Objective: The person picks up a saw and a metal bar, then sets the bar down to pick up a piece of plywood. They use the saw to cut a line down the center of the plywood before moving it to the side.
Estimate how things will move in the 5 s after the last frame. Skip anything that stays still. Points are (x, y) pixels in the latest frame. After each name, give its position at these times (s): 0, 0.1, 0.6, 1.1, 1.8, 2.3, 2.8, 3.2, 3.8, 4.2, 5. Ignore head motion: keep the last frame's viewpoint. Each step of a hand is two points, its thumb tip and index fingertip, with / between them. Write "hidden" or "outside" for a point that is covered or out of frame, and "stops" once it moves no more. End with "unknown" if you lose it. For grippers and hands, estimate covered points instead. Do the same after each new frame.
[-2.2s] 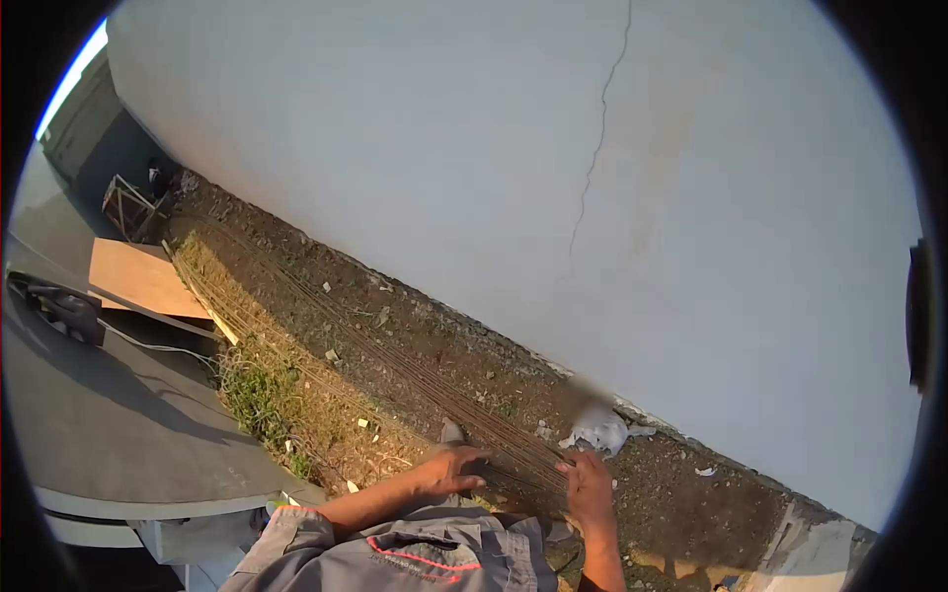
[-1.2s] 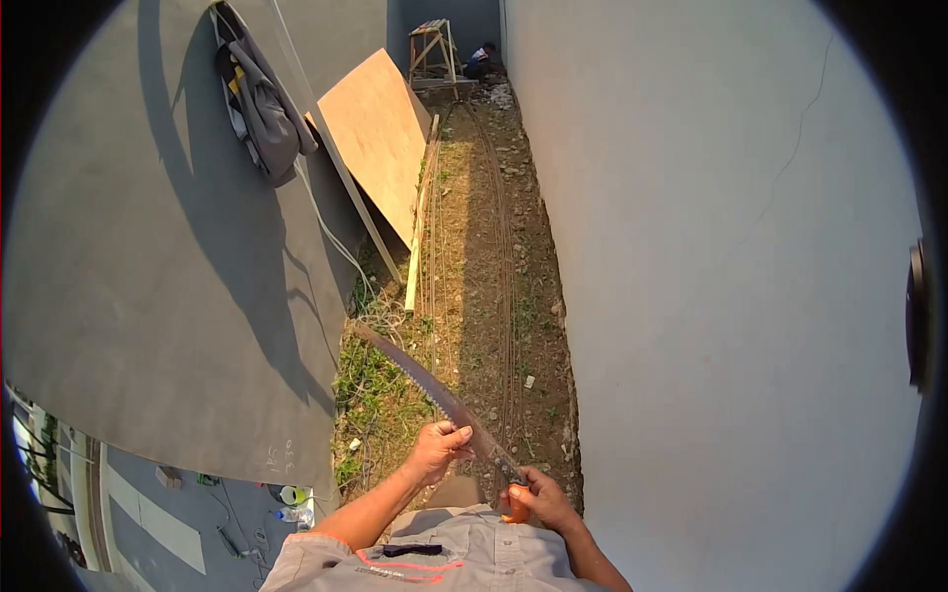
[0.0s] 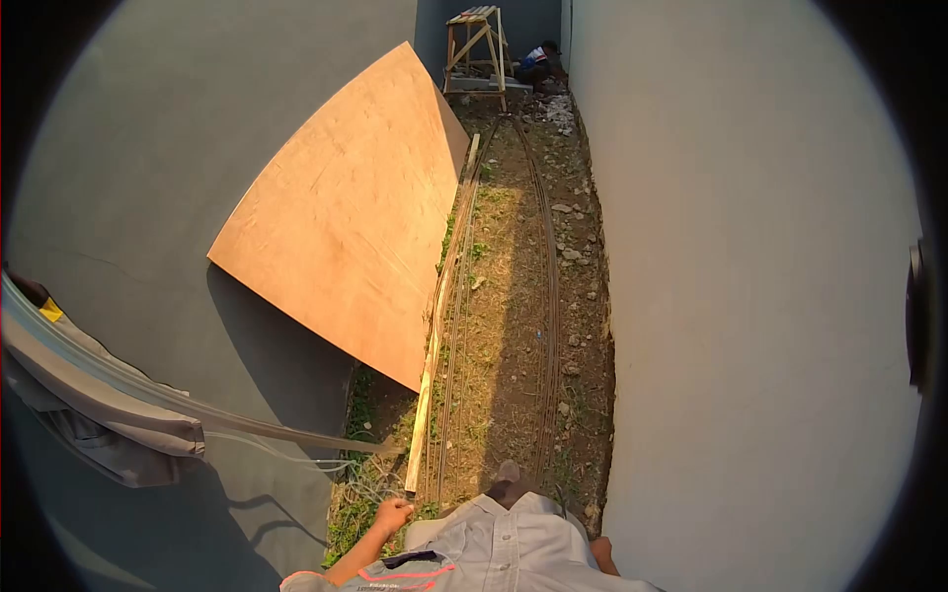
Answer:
curved hand saw with orange handle: (582, 490) (589, 467) hidden hidden (532, 143) (662, 147) (646, 150) (601, 132) (579, 119) (551, 87) (555, 57)
long metal bar: (178, 406) (178, 406) (178, 406) (221, 265) (348, 82) (533, 35) (530, 40) (456, 40) (435, 34) (440, 25) (466, 4)
right hand: (579, 539)/(590, 542) (593, 486)/(599, 491) unknown

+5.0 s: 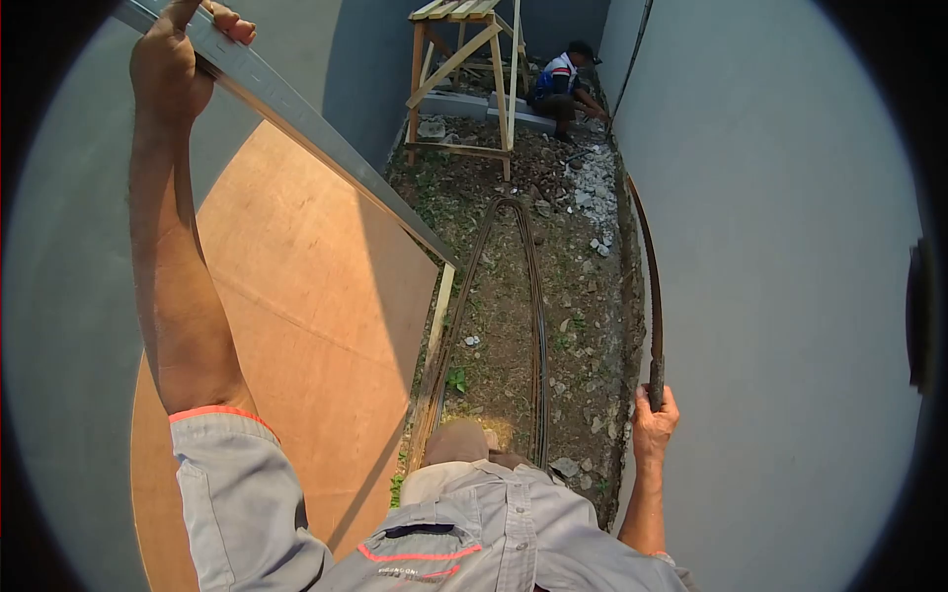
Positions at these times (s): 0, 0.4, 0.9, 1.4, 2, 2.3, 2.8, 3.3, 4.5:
curved hand saw with orange handle: (656, 303) (599, 169) (618, 107) outside outside outside outside outside outside
long metal bar: (259, 89) (326, 43) (378, 1) outside outside outside outside outside outside
left hand: outside outside outside outside outside outside outside/(407, 2) (410, 13)/(405, 14) (416, 36)/(409, 34)
right hand: (639, 388)/(641, 394) (604, 232)/(606, 237) (615, 142)/(616, 147) (550, 28)/(554, 27) outside outside outside outside outside

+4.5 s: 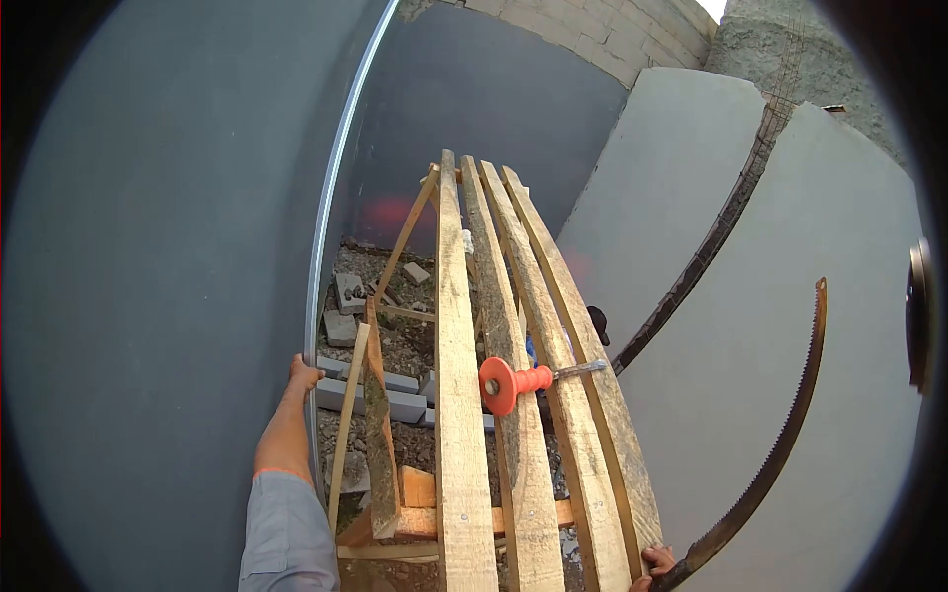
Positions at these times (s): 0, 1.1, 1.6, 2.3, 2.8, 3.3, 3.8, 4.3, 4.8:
curved hand saw with orange handle: (781, 451) (716, 531) outside outside outside outside outside hidden hidden
long metal bar: (314, 289) outside stops
left hand: (322, 375)/(304, 355) outside outside outside outside unknown
right hand: (640, 575)/(652, 562) (643, 574)/(647, 558) outside outside outside outside outside unknown

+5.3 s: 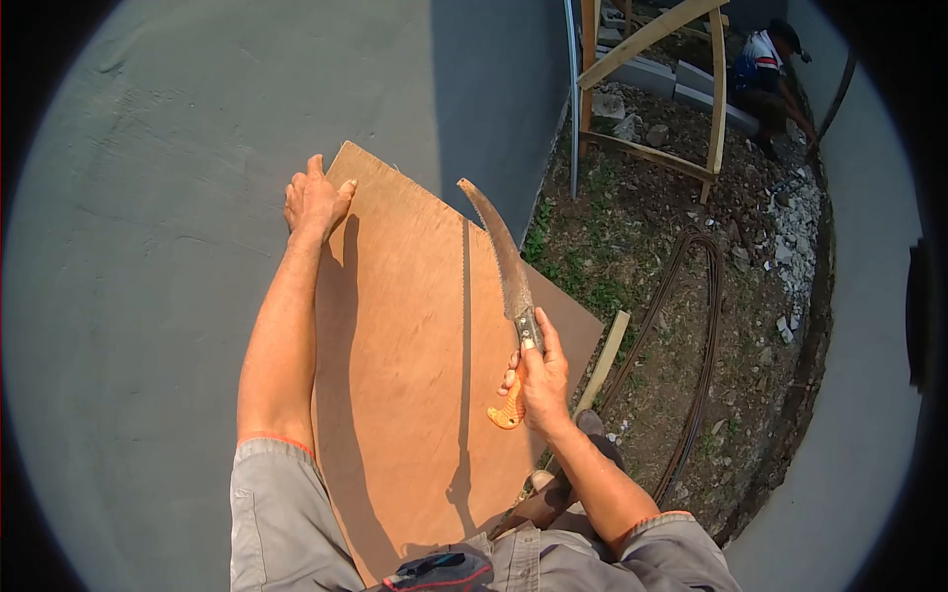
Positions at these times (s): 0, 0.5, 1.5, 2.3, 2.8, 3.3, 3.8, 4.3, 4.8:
curved hand saw with orange handle: (514, 296) (482, 288) (455, 293) (430, 294) (427, 289) stops
large plywood sheet: (422, 370) (414, 376) (401, 355) (394, 347) (395, 343) (396, 344) (395, 346) (402, 334) (408, 326)
left hand: (349, 187)/(318, 162) (359, 177)/(351, 184) (357, 166)/(363, 175) (361, 164)/(367, 170) (363, 167)/(369, 173) (363, 169)/(368, 175) (363, 171)/(367, 177) (365, 169)/(373, 174) (369, 170)/(378, 176)
right hand: (527, 341)/(537, 310) (489, 343)/(501, 306) (446, 338)/(469, 308) (420, 329)/(444, 298) stops

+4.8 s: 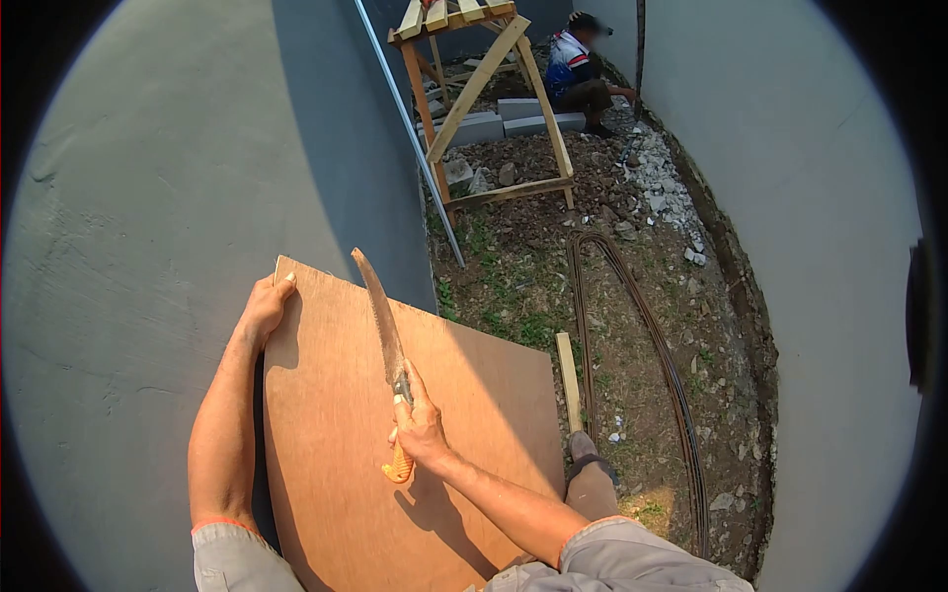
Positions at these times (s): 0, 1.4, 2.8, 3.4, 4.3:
curved hand saw with orange handle: (393, 360) (391, 342) (412, 375) (389, 346) (384, 340)
right hand: (398, 400)/(409, 361) (401, 380)/(408, 338) (415, 410)/(425, 368) (400, 380)/(410, 340) (391, 368)/(400, 332)

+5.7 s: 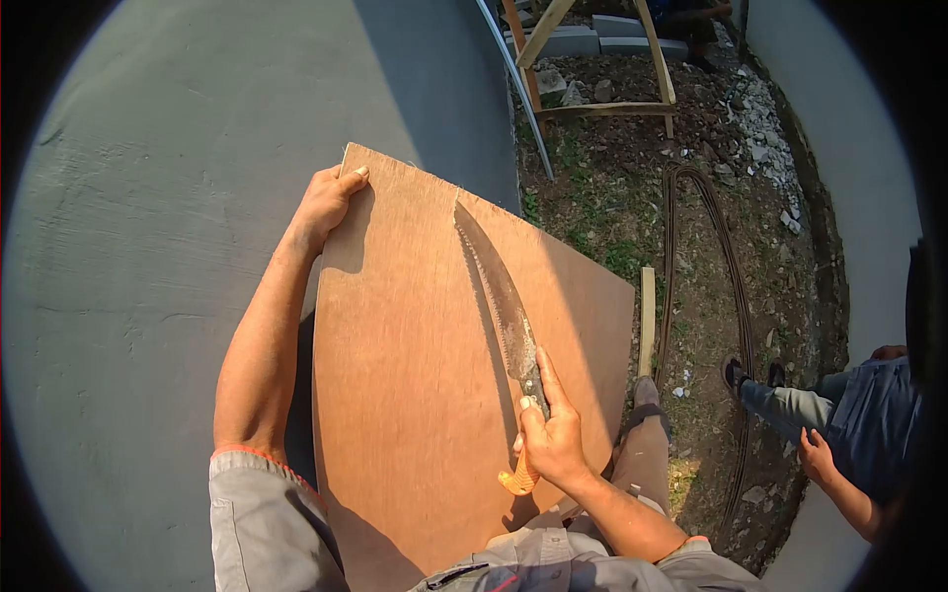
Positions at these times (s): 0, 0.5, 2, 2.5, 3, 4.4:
curved hand saw with orange handle: (515, 337) (466, 259) (479, 318) (465, 275) (470, 284) (515, 369)
large plywood sheet: (444, 370) (464, 398) (451, 403) (449, 409) (449, 415) (448, 402)
left hand: (364, 171)/(368, 183) (362, 191)/(361, 201) (360, 271)/(355, 257) stops
right hand: (515, 380)/(528, 327) (472, 288)/(484, 243) (489, 365)/(504, 312) (473, 322)/(490, 272) (478, 333)/(493, 283) (518, 419)/(531, 365)

